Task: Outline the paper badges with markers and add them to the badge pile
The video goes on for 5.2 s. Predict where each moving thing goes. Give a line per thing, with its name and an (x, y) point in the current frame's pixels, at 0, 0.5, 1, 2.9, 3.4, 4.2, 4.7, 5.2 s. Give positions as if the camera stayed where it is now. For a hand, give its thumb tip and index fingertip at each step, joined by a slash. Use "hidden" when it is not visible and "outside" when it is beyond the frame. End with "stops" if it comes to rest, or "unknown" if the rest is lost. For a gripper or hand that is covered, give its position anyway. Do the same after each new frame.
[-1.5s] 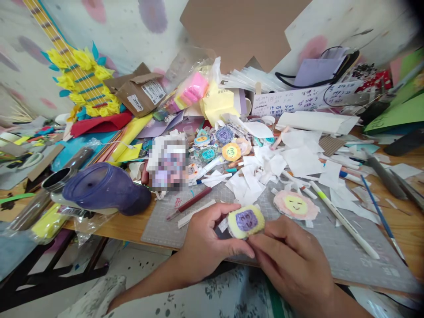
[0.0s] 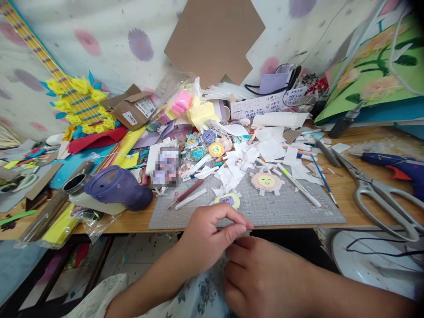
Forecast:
yellow paper badge with purple face: (227, 201) (227, 201) (227, 201) (221, 196) (219, 193) (224, 196) (223, 197) (225, 202)
left hand: (245, 227)/(249, 232) (250, 240)/(252, 251) (201, 211)/(199, 218) (212, 189)/(216, 193) (218, 191)/(226, 190) (223, 193)/(225, 190) (223, 189)/(223, 190) (223, 191)/(228, 193)
right hand: (228, 288)/(239, 293) (226, 295)/(239, 299) (225, 307)/(242, 305) (239, 211)/(232, 194) unknown

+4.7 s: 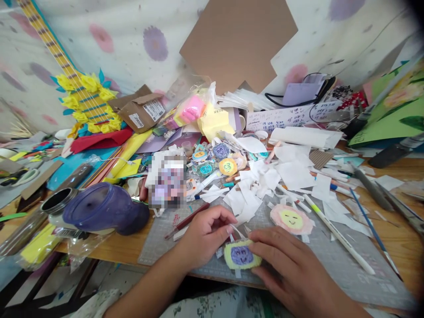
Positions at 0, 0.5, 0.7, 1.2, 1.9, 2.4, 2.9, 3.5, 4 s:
yellow paper badge with purple face: (242, 255) (243, 263) (254, 265) (308, 265) (277, 240) (265, 241) (264, 241) (261, 239) (261, 234)
white marker with lime green band: (339, 234) (339, 234) (339, 234) (339, 234) (339, 234) (339, 234) (339, 234) (339, 234) (357, 229)
left hand: (237, 228)/(236, 226) (237, 228)/(242, 231) (234, 228)/(241, 229) (241, 244)/(247, 223) (228, 226)/(239, 221) (244, 244)/(248, 224) (242, 245)/(246, 238) (248, 248)/(255, 235) (239, 239)/(252, 232)
right hand: (262, 258)/(249, 251) (260, 267)/(251, 260) (268, 271)/(259, 259) (324, 279)/(318, 260) (289, 257)/(290, 245) (279, 251)/(273, 236) (289, 241)/(277, 236) (285, 257)/(278, 255) (352, 239)/(346, 232)

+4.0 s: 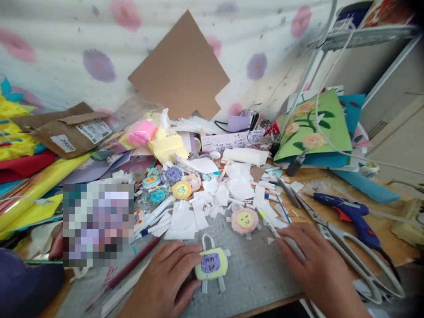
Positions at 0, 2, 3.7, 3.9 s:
white marker with lime green band: (278, 233) (234, 244) stops
white paper scrap: (238, 171) (238, 171) (250, 174) (264, 174)
left hand: (191, 277)/(202, 264) (188, 293)/(192, 296) (190, 289)/(193, 296) (189, 288)/(192, 297)
right hand: (277, 244)/(273, 238) (269, 233)/(261, 229) (259, 176)/(262, 173) (266, 169)/(264, 165)

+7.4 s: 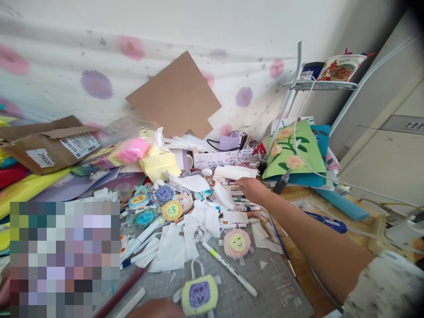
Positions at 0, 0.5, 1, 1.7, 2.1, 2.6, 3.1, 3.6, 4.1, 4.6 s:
yellow paper badge with purple face: (199, 294) (199, 294) (199, 294) (199, 294) (199, 294) (199, 294) (203, 298) (202, 301) (202, 302) (205, 303)
white marker with purple tip: hidden (233, 177) outside outside outside (277, 316) outside outside outside outside
right hand: (236, 191)/(234, 185) (229, 181)/(230, 176) outside outside outside (262, 316)/outside (235, 311)/outside (237, 308)/outside (229, 306)/outside (228, 309)/outside

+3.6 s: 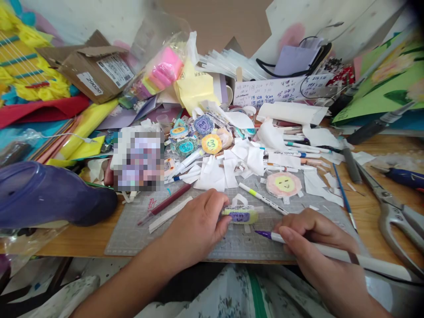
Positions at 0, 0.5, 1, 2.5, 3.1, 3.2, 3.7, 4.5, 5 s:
white marker with purple tip: (329, 252) (314, 250) (312, 250) (309, 253) (311, 253) (310, 250) (312, 252) (310, 251) (308, 251)
left hand: (224, 219)/(227, 212) (226, 227)/(230, 214) (228, 228)/(227, 223) (229, 223)/(223, 224) stops
right hand: (279, 229)/(293, 247) (269, 226)/(283, 246) (267, 227)/(280, 245) (267, 229)/(280, 248) (269, 227)/(283, 247) (270, 226)/(282, 246) (268, 226)/(282, 247) (269, 226)/(282, 246) (266, 229)/(278, 248)

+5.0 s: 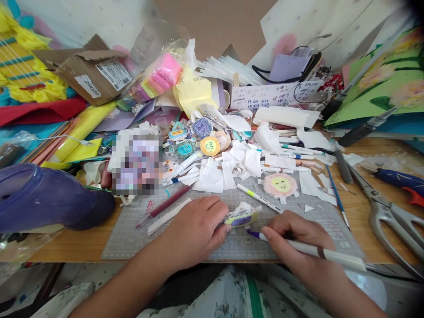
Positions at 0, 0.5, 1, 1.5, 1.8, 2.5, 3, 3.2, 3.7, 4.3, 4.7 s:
yellow paper badge with purple face: (240, 217) (243, 219) (242, 219) (242, 218) (242, 219) (242, 219) (242, 219) (242, 219) (237, 221) (247, 236) (239, 235)
white marker with purple tip: (305, 248) (290, 264) (290, 264) (288, 267) (291, 263) (290, 261) (288, 263) (290, 264) (330, 247) (310, 248) (301, 258)
purple marker's cap: hidden hidden hidden hidden hidden hidden hidden hidden (210, 217) (209, 233) (218, 247)
left hand: (229, 224)/(222, 225) (230, 225)/(223, 226) (229, 226)/(223, 226) (229, 225)/(222, 226) (229, 228)/(223, 227) (229, 226)/(222, 226) (229, 226)/(222, 226) (230, 226)/(223, 226) (225, 225)/(212, 228) (242, 275)/(229, 211) (245, 274)/(240, 216)
right hand: (264, 228)/(276, 247) (248, 238)/(258, 253) (248, 243)/(258, 258) (250, 242)/(260, 259) (251, 239)/(262, 258) (250, 236)/(262, 255) (249, 240)/(260, 257) (251, 238)/(262, 259) (293, 224)/(290, 214) (261, 229)/(265, 220) (256, 231)/(261, 224)

